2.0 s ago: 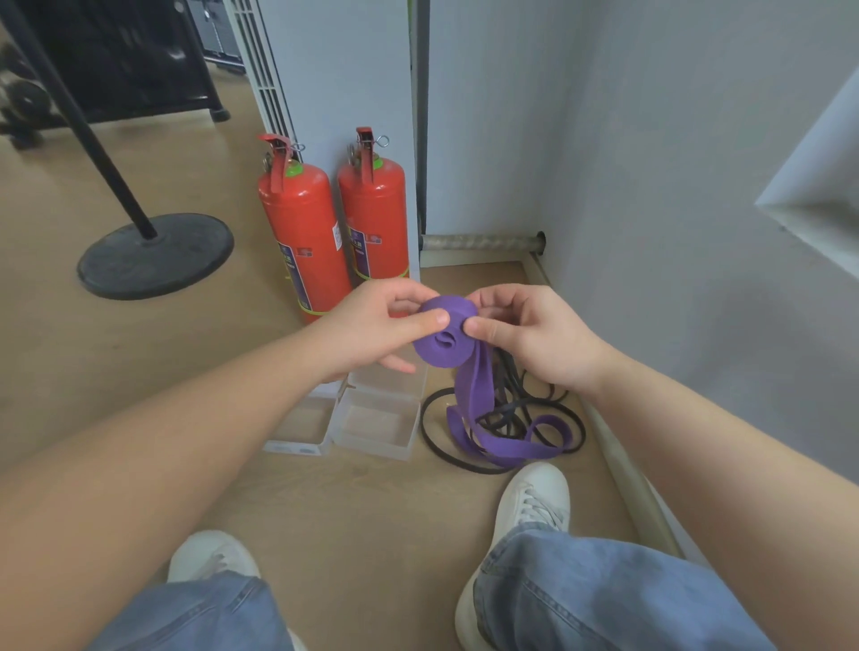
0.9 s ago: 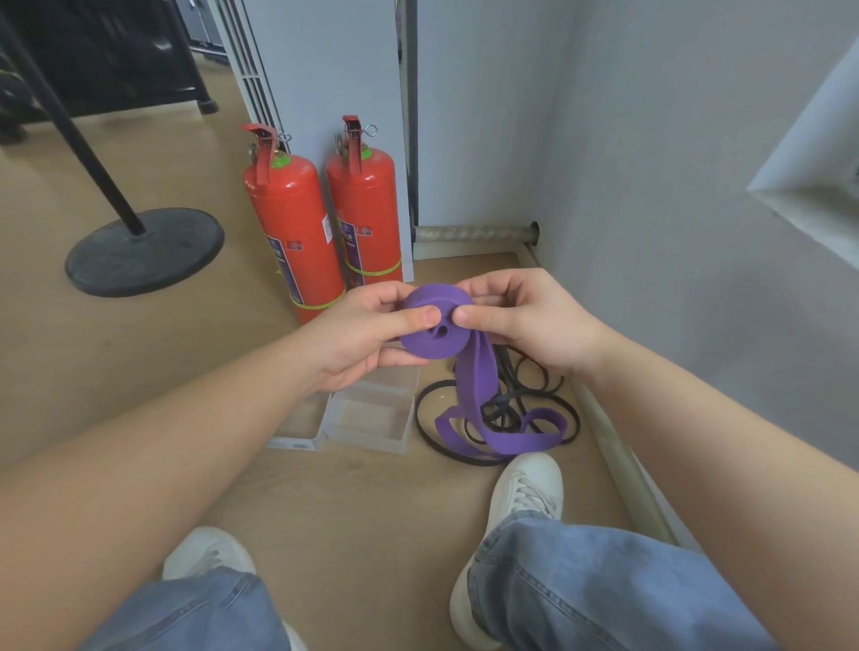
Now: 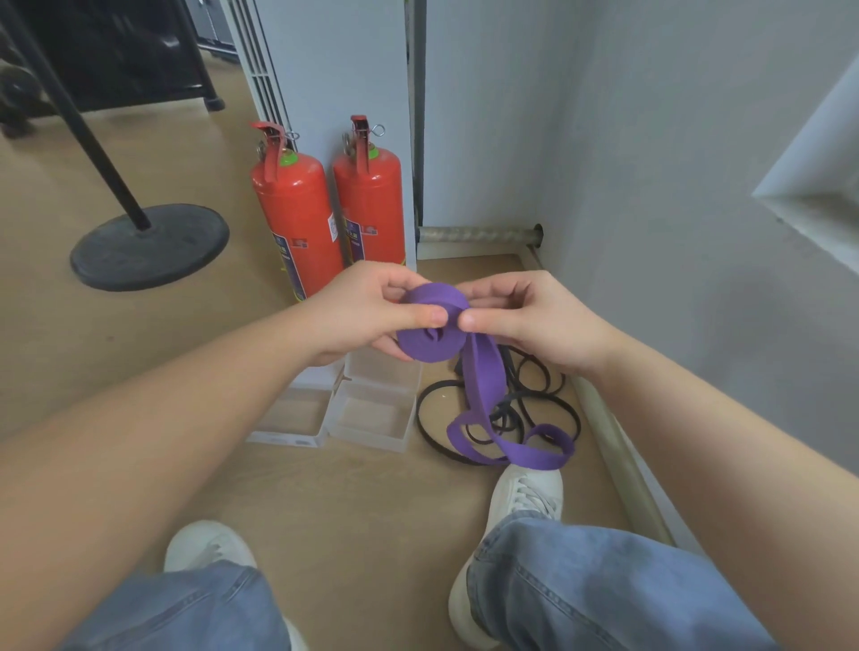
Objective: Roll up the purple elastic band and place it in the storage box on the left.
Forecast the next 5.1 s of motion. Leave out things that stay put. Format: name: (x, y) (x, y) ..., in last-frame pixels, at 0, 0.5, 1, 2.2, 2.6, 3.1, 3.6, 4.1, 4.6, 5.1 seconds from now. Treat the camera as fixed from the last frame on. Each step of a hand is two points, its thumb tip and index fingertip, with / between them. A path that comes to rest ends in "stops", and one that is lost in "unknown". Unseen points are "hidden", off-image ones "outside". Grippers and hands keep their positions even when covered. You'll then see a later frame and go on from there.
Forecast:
purple elastic band: (436, 326) (442, 306) (444, 280) (437, 256) (443, 290) (443, 321) (447, 314) (430, 315) (411, 316) (419, 344)
left hand: (445, 317)/(445, 301) (438, 291)/(438, 279) (432, 262)/(434, 254) (427, 241)/(424, 226) (450, 283)/(447, 260) (450, 322)/(448, 296) (446, 306)/(443, 288) (426, 321)/(433, 287) (407, 316)/(404, 301) (413, 337)/(415, 325)
right hand: (455, 322)/(447, 298) (467, 315)/(454, 292) (484, 359)/(465, 329) (452, 332)/(454, 294) (459, 275)/(462, 232) (466, 316)/(460, 278) (461, 314)/(449, 281) (439, 321)/(429, 292) (419, 320)/(414, 297) (425, 337)/(416, 318)

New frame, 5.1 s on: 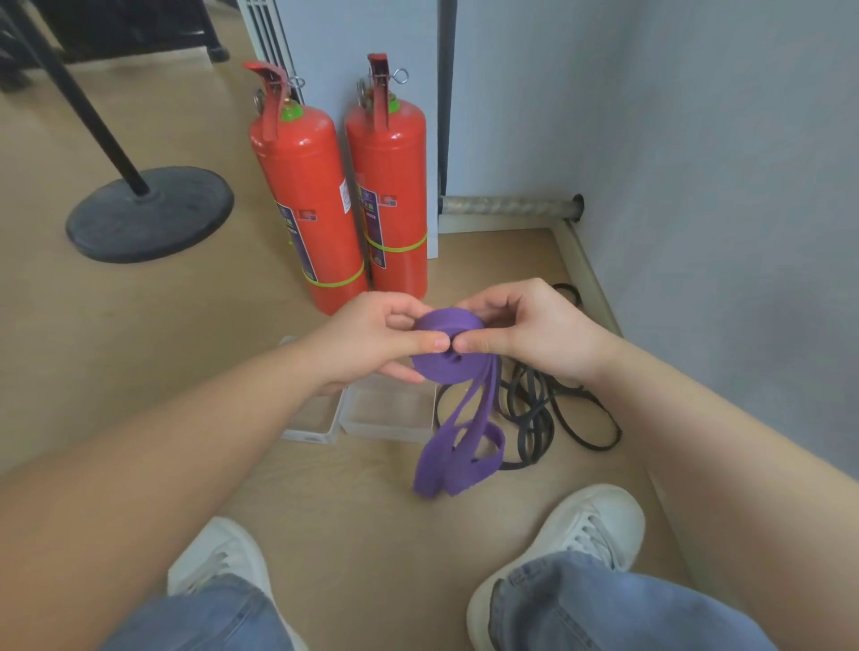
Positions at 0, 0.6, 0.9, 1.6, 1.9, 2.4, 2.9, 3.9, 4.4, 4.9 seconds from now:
purple elastic band: (451, 350) (424, 348) (419, 323) (407, 345) (419, 331) (417, 337) (415, 351) (423, 358) (434, 349) (430, 350)
left hand: (444, 341)/(445, 325) (432, 345)/(436, 311) (409, 317)/(414, 292) (413, 360)/(407, 323) (410, 338)/(409, 308) (409, 334)/(412, 312) (415, 342)/(418, 311) (423, 356)/(428, 301) (423, 349)/(424, 325) (420, 344)/(421, 322)
right hand: (459, 343)/(449, 318) (440, 347)/(428, 319) (440, 342)/(432, 314) (426, 358)/(417, 336) (447, 332)/(436, 303) (439, 339)/(426, 310) (439, 353)/(426, 320) (446, 366)/(434, 345) (464, 342)/(446, 318) (459, 356)/(445, 323)

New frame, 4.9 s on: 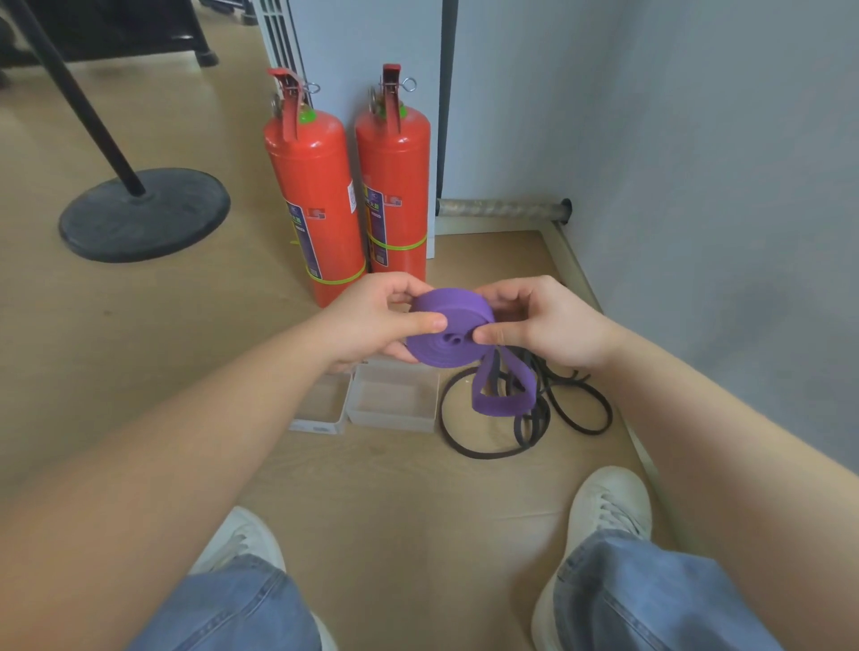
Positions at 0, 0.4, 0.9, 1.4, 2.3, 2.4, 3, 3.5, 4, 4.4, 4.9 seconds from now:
purple elastic band: (451, 330) (444, 345) (444, 349) (450, 341) (444, 349) (447, 339) (444, 352) (460, 328) (432, 312) (430, 315) (425, 356)
left hand: (443, 324)/(442, 305) (450, 344)/(449, 319) (444, 342)/(451, 313) (438, 329)/(442, 314) (447, 339)/(445, 325) (442, 322)/(444, 315) (440, 304)/(447, 314) (428, 286)/(441, 305) (385, 286)/(408, 297) (378, 292)/(403, 298) (430, 299)/(435, 305)
right hand: (478, 336)/(463, 307) (464, 345)/(450, 318) (465, 343)/(454, 323) (473, 333)/(465, 311) (467, 332)/(461, 311) (475, 318)/(482, 302) (469, 324)/(470, 315) (490, 301)/(474, 306) (479, 309)/(470, 295) (454, 310)/(466, 314) (446, 340)/(460, 325)

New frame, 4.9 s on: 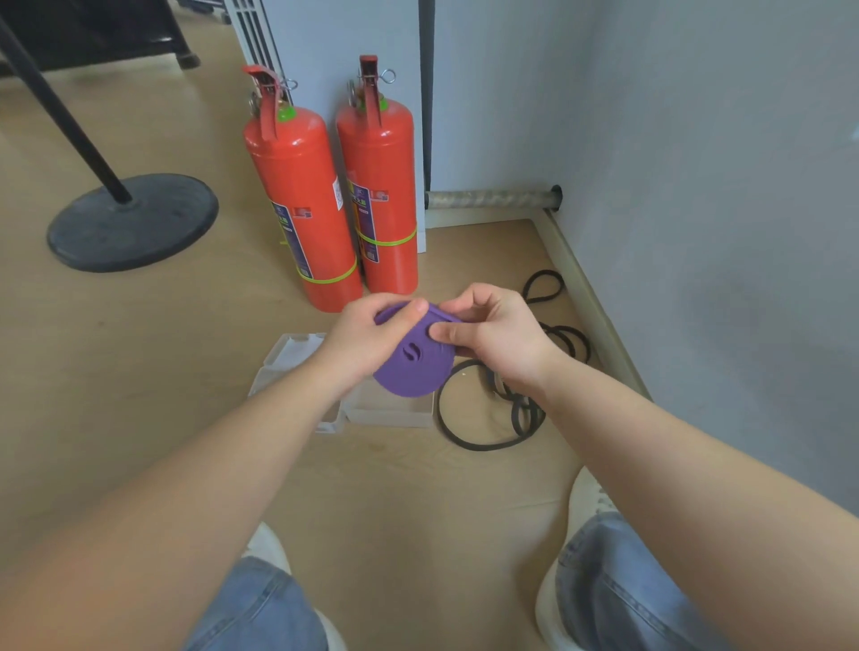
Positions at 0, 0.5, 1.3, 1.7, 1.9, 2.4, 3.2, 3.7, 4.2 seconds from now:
purple elastic band: (415, 352) (412, 360) (420, 352) (408, 346) (399, 345) (334, 341) (332, 398) (385, 417) (364, 423)
clear storage box with labelled lid: (290, 369) (290, 369) (290, 369) (290, 369) (290, 369) (290, 369) (294, 379) (353, 396) (349, 390)
left hand: (417, 293)/(423, 299) (423, 300)/(432, 311) (419, 292)/(426, 315) (395, 285)/(406, 303) (386, 287)/(397, 302) (326, 287)/(343, 317) (280, 400)/(288, 389) (332, 433)/(331, 415) (361, 452)/(356, 404)
right hand: (434, 334)/(448, 318) (430, 339)/(436, 319) (450, 316)/(431, 317) (430, 324)/(413, 311) (431, 315)/(405, 314) (349, 330)/(345, 316) (350, 393)/(346, 377) (402, 413)/(395, 397) (382, 419)/(374, 408)

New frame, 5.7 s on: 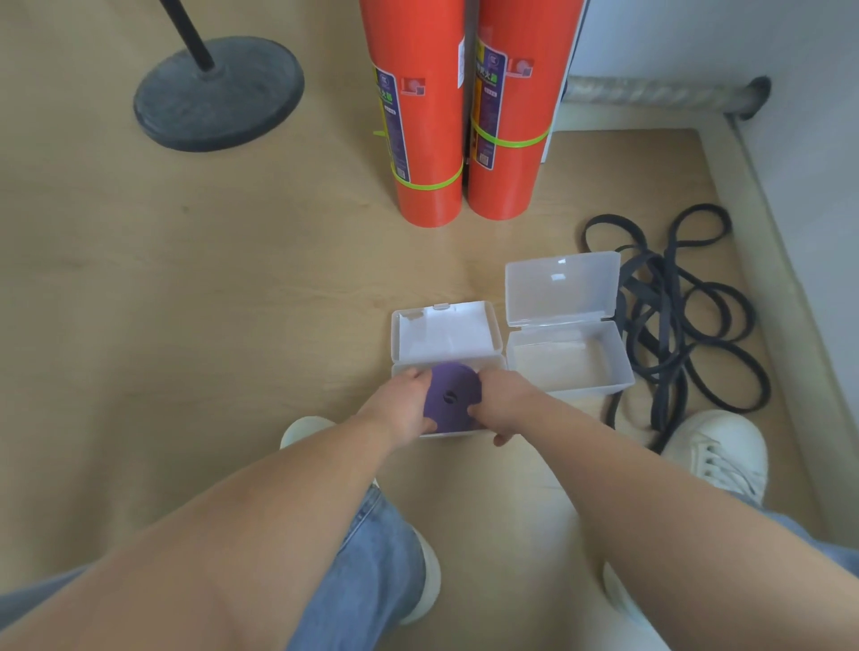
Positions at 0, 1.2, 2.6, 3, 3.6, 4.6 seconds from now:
clear storage box with labelled lid: (447, 365) (439, 372) (445, 381) (444, 374) (442, 369) (419, 327)
left hand: (435, 421)/(426, 379) (360, 354)/(396, 338) (419, 405)/(419, 396) (429, 408)/(427, 396) (438, 408)/(407, 334) (451, 378)/(476, 343)
right hand: (476, 404)/(481, 399) (533, 357)/(488, 342) (519, 453)/(493, 421) (511, 411)/(475, 379) (511, 397)/(485, 389) (582, 388)/(561, 358)

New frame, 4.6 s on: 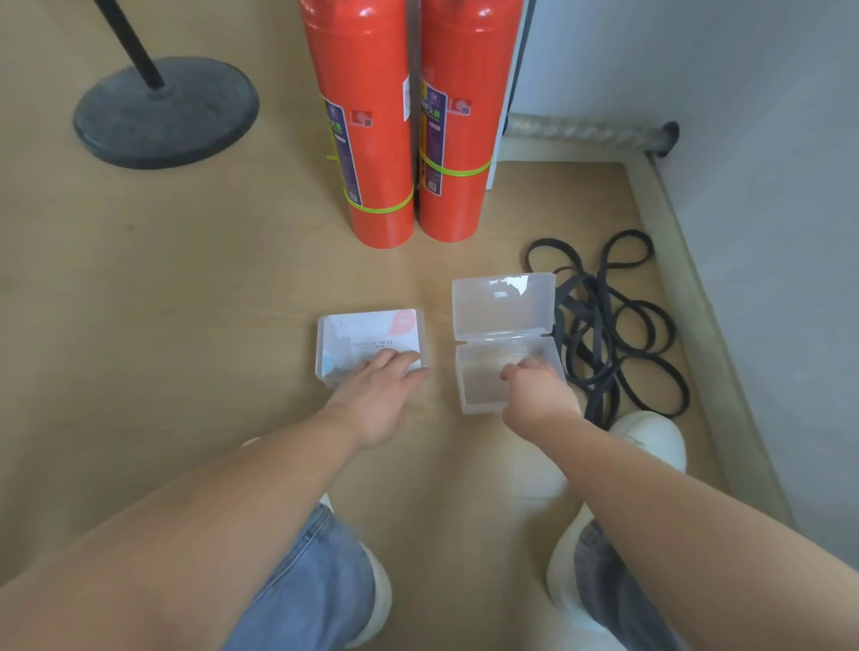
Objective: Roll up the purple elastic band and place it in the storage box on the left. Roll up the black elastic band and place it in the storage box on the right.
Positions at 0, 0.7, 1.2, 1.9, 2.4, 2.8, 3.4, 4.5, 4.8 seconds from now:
black elastic band: (603, 325) (603, 325) (600, 334) (606, 333) (712, 323) (652, 315) (609, 323) (661, 342) (683, 330)
clear storage box with labelled lid: (369, 345) (350, 339) (367, 343) stops
plain clear storage box: (506, 344) (456, 318) (460, 319) (473, 305) (473, 305) (496, 293) (481, 305) outside outside
left hand: (401, 394)/(426, 359) (403, 401)/(416, 357) (456, 391)/(466, 358) (577, 341)/(561, 274) (601, 336)/(603, 312) (505, 321)/(512, 279) (449, 348)/(459, 347) (609, 301)/(603, 301) (622, 227)/(625, 224)
right hand: (524, 400)/(506, 372) (468, 388)/(444, 359) (551, 423)/(548, 409) (581, 291)/(586, 301) (686, 265)/(689, 276) (576, 299)/(577, 294) (518, 350)/(519, 332) (604, 362)/(606, 312) (650, 376)/(645, 343)

